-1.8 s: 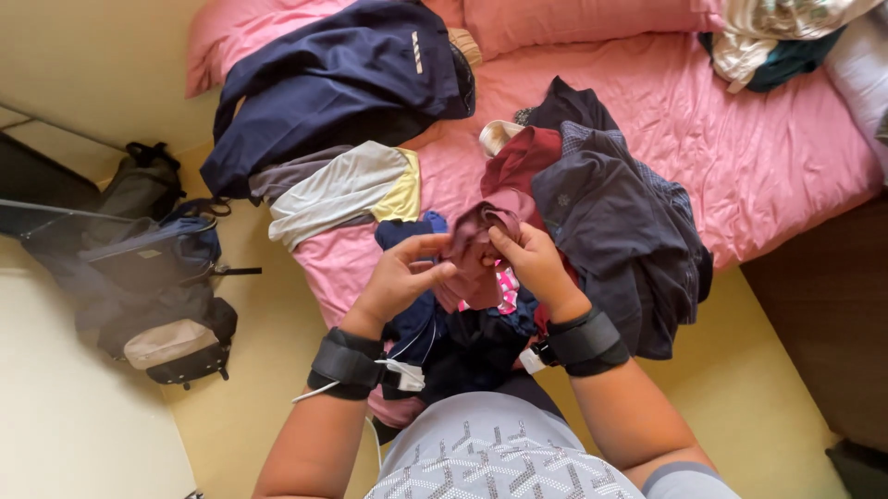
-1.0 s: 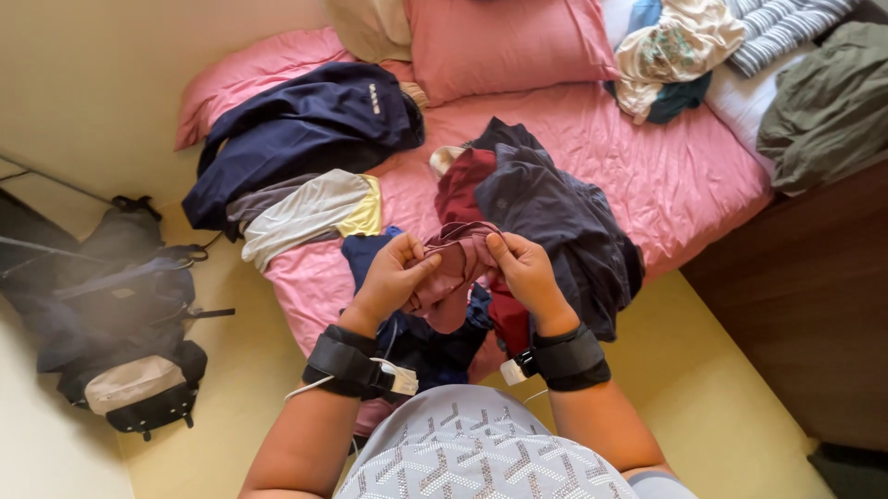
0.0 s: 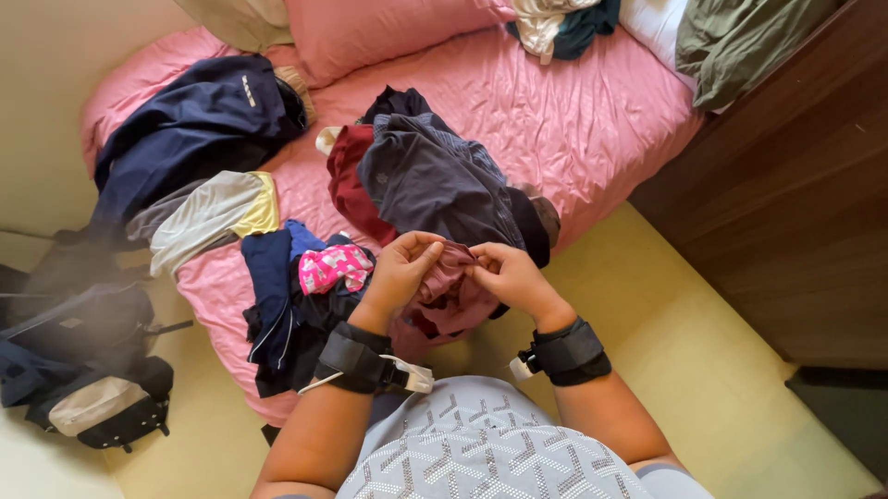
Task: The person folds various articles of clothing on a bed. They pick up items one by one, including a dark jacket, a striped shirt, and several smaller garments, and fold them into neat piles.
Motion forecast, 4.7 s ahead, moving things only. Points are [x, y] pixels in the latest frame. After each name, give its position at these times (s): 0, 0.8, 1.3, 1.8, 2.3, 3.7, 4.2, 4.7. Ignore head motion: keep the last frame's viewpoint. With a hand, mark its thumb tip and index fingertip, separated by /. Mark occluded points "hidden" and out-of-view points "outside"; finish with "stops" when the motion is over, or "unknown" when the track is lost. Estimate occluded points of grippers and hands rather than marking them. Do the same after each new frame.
dusty rose garment: [448, 288] [467, 295] [415, 298] [374, 281] [349, 293] [330, 278] [357, 286] [362, 299]
left hand: [436, 246]/[444, 243] [451, 242]/[451, 244] [389, 272]/[387, 278] [309, 244]/[308, 243] [318, 273]/[329, 264] [314, 239]/[318, 239] [371, 287]/[373, 261] [334, 254]/[340, 249]
right hand: [467, 271]/[464, 258] [521, 261]/[512, 255] [435, 284]/[438, 285] [403, 227]/[398, 234] [313, 236]/[317, 234] [351, 226]/[346, 227] [348, 243]/[329, 237] [401, 258]/[402, 236]

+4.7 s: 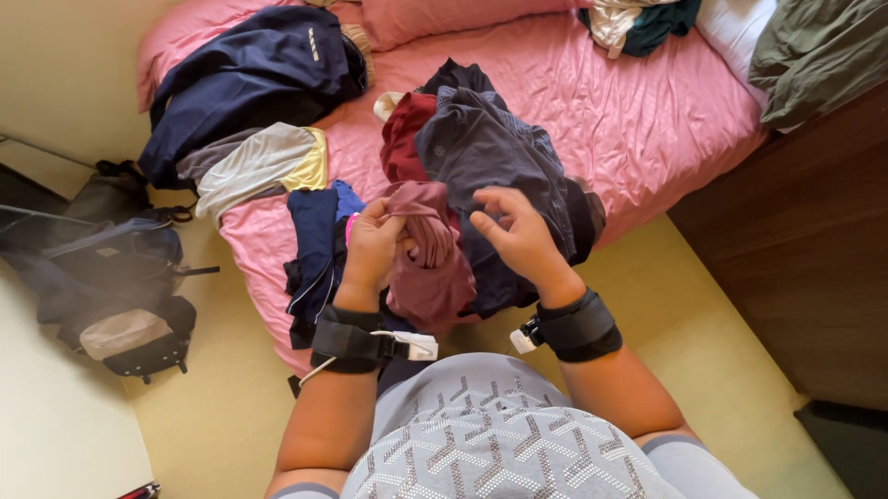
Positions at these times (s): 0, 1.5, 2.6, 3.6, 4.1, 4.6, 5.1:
dusty rose garment: [426, 256] [452, 226] [418, 216] [454, 200] [426, 204] [439, 212] [450, 210]
left hand: [406, 208]/[412, 204] [444, 272]/[432, 258] [417, 183]/[425, 173] [409, 152]/[428, 142] [348, 157]/[367, 146] [430, 218]/[426, 160] [390, 174]/[375, 161]
right hand: [475, 221]/[478, 199] [504, 191]/[487, 206] [425, 215]/[428, 179] [475, 208]/[476, 178] [493, 215]/[486, 171] [464, 168]/[448, 165] [530, 134]/[512, 141]

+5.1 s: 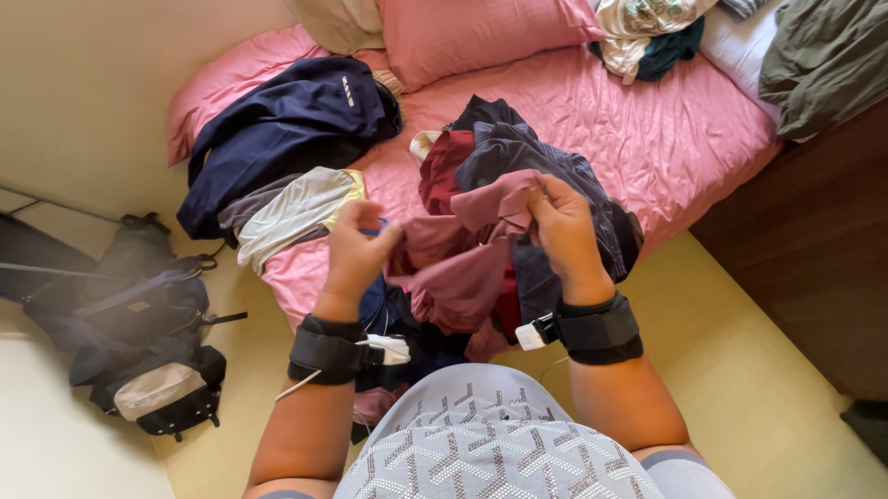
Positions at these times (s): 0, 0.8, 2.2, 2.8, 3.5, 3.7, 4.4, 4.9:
dusty rose garment: [461, 256] [441, 249] [462, 248] [453, 257] [448, 287] [454, 286] [449, 283] [448, 268]
left hand: [400, 225]/[385, 213] [420, 195]/[447, 183] [488, 245]/[481, 228] [423, 229]/[445, 235] [429, 263]/[420, 277] [415, 266]/[417, 272] [417, 282]/[419, 283] [441, 260]/[442, 255]
right hand: [532, 181]/[515, 189] [471, 265]/[455, 257] [486, 265]/[465, 229] [489, 242]/[481, 195] [458, 240]/[456, 244] [483, 237]/[478, 241] [503, 261]/[502, 256] [475, 211]/[475, 203]

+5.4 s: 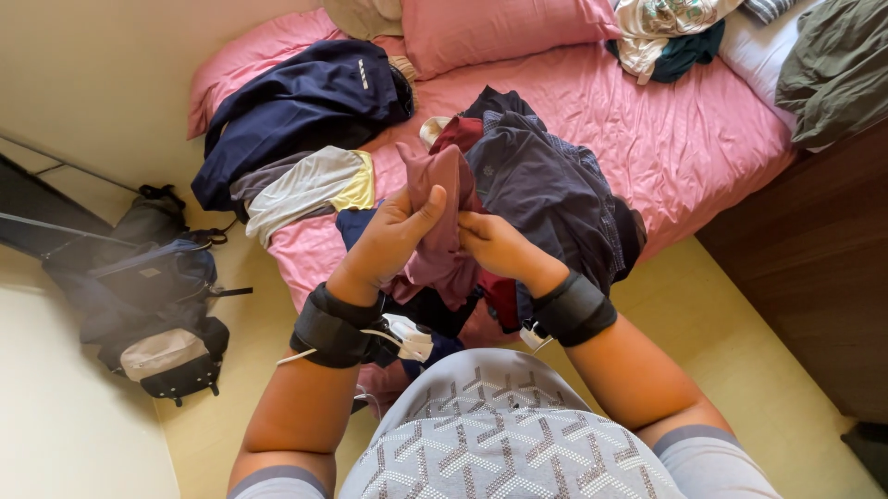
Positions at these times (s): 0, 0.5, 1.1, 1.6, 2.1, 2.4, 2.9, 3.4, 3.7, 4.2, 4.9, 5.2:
dusty rose garment: [440, 229] [443, 223] [461, 216] [455, 255] [479, 211] [462, 237] [461, 219] [497, 240] [492, 218] [458, 251] [476, 253] [512, 209]
left hand: [436, 192]/[458, 185] [441, 209]/[448, 188] [382, 184]/[375, 186] [474, 224]/[469, 204] [466, 197]/[476, 198] [478, 189]/[481, 146] [428, 191]/[424, 168] [481, 263]/[469, 229] [454, 225]/[458, 224] [451, 191]/[460, 198] [482, 231]/[471, 198] [472, 273]/[480, 240]
right hand: [453, 234]/[444, 229] [471, 231]/[462, 199] [602, 148]/[624, 130] [477, 224]/[469, 210] [526, 170]/[536, 120] [478, 240]/[479, 222] [539, 163]/[536, 163] [521, 156]/[515, 153] [543, 148]/[542, 138] [465, 249]/[469, 239] [491, 202]/[481, 192] [579, 164]/[570, 169]

